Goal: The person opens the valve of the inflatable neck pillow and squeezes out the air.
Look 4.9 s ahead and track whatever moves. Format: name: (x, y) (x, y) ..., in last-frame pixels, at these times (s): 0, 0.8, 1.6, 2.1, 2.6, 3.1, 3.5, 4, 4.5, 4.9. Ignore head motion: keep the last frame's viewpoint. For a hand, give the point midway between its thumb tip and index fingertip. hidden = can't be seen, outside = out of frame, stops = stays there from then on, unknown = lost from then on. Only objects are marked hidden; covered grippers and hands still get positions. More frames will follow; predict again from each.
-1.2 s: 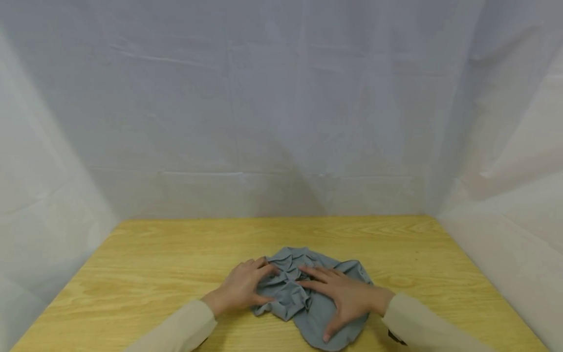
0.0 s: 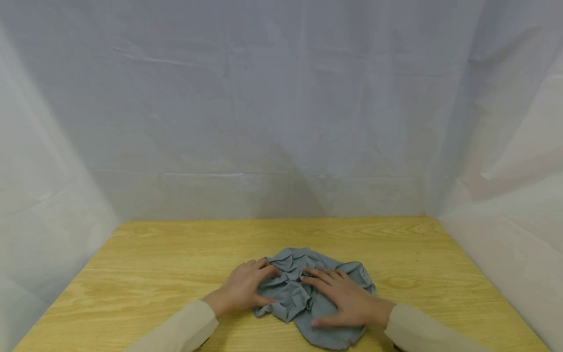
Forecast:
right hand: (300, 292) (315, 280) (310, 280) (309, 278) (292, 272) (291, 275) (289, 274) (285, 275) stops

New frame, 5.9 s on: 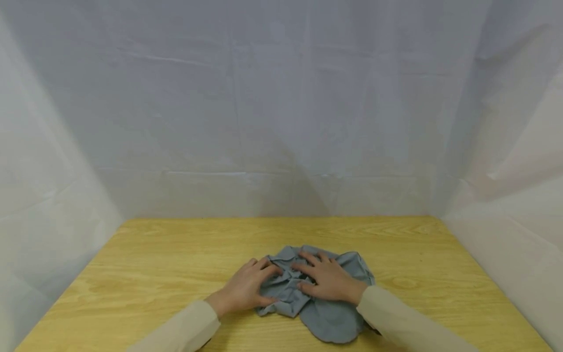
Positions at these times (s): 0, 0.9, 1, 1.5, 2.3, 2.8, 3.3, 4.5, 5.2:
gray inflatable neck pillow: (315, 291) (316, 292) (316, 292) (315, 292) (313, 291) (313, 291) (310, 290) (304, 283) (305, 283)
left hand: (275, 283) (274, 282) (274, 283) (274, 283) (274, 282) (274, 284) (269, 284) (247, 281) (249, 283)
right hand: (286, 270) (301, 287) (301, 286) (300, 286) (304, 285) (305, 287) (309, 285) (323, 278) (322, 276)

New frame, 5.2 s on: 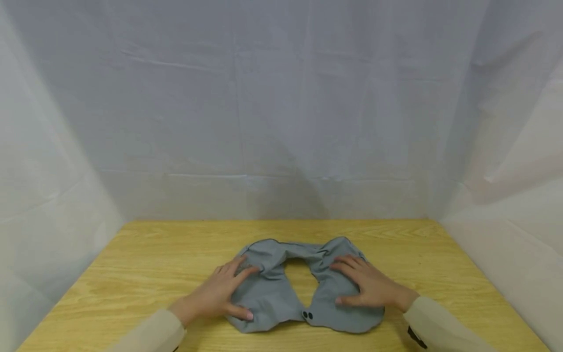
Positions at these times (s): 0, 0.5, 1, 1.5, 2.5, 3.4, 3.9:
left hand: (250, 286) (247, 290) (240, 294) (250, 281) (259, 276) (259, 281) (259, 281)

